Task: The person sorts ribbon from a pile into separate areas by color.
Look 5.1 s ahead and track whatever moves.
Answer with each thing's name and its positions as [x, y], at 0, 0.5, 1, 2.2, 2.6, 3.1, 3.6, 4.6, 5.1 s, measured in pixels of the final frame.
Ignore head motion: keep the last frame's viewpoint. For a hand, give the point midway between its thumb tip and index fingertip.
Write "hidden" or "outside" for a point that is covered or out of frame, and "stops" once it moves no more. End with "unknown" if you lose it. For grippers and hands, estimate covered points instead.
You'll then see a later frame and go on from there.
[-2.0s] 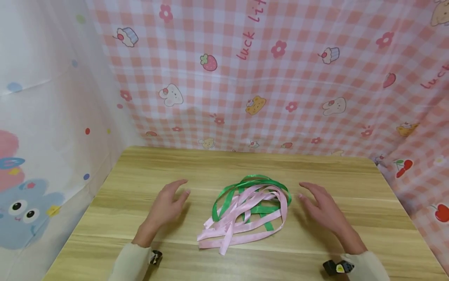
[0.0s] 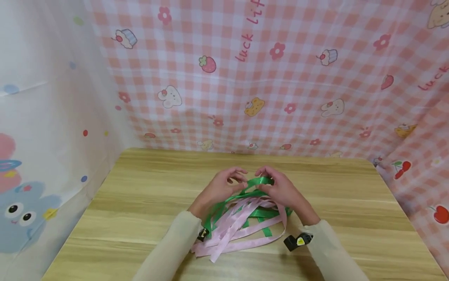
green satin ribbon: [255, 182] [254, 194] [252, 193] [254, 186] [249, 184] [247, 182] [249, 188] [241, 168] [243, 165]
left hand: [246, 177] [253, 177] [247, 192] [245, 180] [227, 177] [187, 174] [161, 176] [167, 163] [172, 160]
right hand: [252, 179] [252, 179] [255, 194] [258, 186] [271, 182] [307, 176] [336, 185] [311, 166] [310, 165]

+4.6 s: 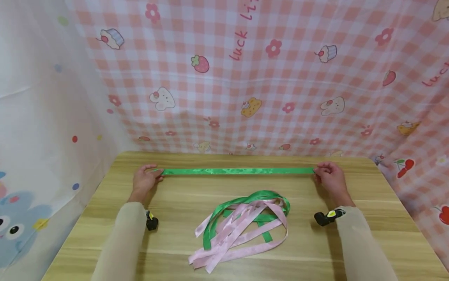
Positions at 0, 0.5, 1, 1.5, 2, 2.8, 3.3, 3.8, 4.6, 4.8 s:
green satin ribbon: [254, 194] [254, 194] [254, 194] [254, 194] [254, 194] [253, 203] [251, 204] [251, 204] [247, 234] [241, 232]
left hand: [163, 166] [168, 163] [166, 163] [168, 168] [215, 188] [238, 197] [221, 199] [210, 209] [216, 199] [229, 203]
right hand: [311, 167] [310, 165] [311, 165] [300, 172] [263, 192] [263, 201] [278, 194] [296, 189] [270, 205] [240, 210]

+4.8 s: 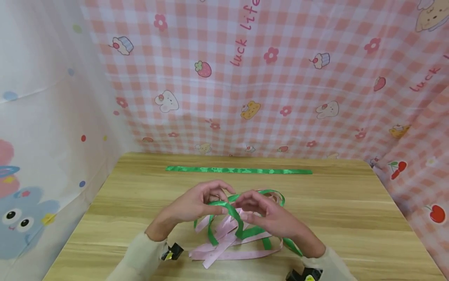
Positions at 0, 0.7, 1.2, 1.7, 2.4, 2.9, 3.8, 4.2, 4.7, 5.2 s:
green satin ribbon: [240, 226] [248, 211] [245, 205] [243, 203] [240, 187] [239, 180] [238, 175] stops
left hand: [228, 199] [195, 195] [168, 190] [156, 186] [157, 178] [161, 171] [165, 169] [165, 169] [164, 169] [190, 173]
right hand: [240, 206] [281, 208] [315, 202] [333, 206] [320, 182] [313, 174] [312, 170] [312, 170] [313, 170] [290, 179]

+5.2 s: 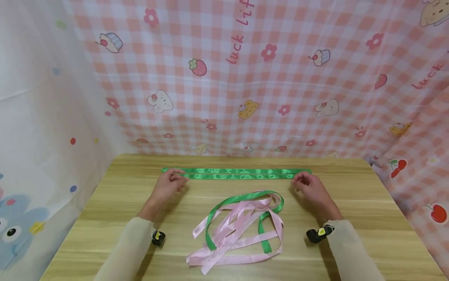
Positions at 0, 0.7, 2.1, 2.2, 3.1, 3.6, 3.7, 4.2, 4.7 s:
green satin ribbon: [259, 194] [252, 195] [237, 203] [238, 199] [236, 191] [239, 195] [240, 196] [239, 193] [240, 184]
left hand: [186, 174] [226, 195] [222, 187] [218, 186] [165, 182] [155, 183] [154, 185] [153, 183] [155, 179]
right hand: [289, 179] [257, 189] [245, 199] [250, 194] [304, 182] [325, 190] [326, 191] [321, 190] [320, 178]

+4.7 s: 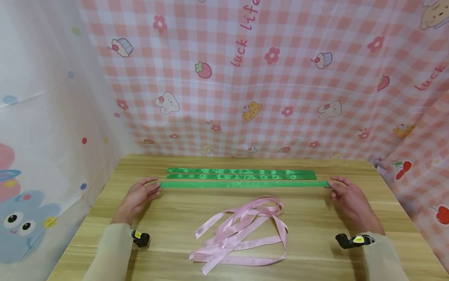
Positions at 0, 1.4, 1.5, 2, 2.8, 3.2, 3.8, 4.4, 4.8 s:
left hand: [161, 179] [167, 174] [167, 174] [166, 173] [162, 172] [183, 174] [238, 194] [246, 199] [245, 196]
right hand: [323, 178] [318, 174] [318, 174] [317, 174] [319, 174] [303, 179] [258, 194] [254, 199] [252, 200]

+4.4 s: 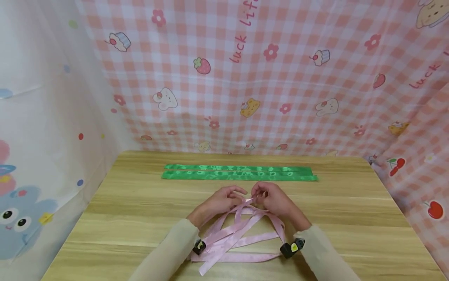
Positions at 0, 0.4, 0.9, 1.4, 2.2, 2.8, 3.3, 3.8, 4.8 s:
pink satin ribbon: [248, 201] [249, 198] [250, 191] [241, 181] [238, 187] [239, 191] [241, 191] [239, 191] [239, 199]
left hand: [243, 195] [243, 193] [236, 184] [207, 169] [170, 176] [152, 180] [151, 182] [159, 185] [154, 189]
right hand: [252, 196] [250, 196] [260, 187] [272, 185] [304, 183] [327, 185] [327, 186] [316, 184] [322, 191]

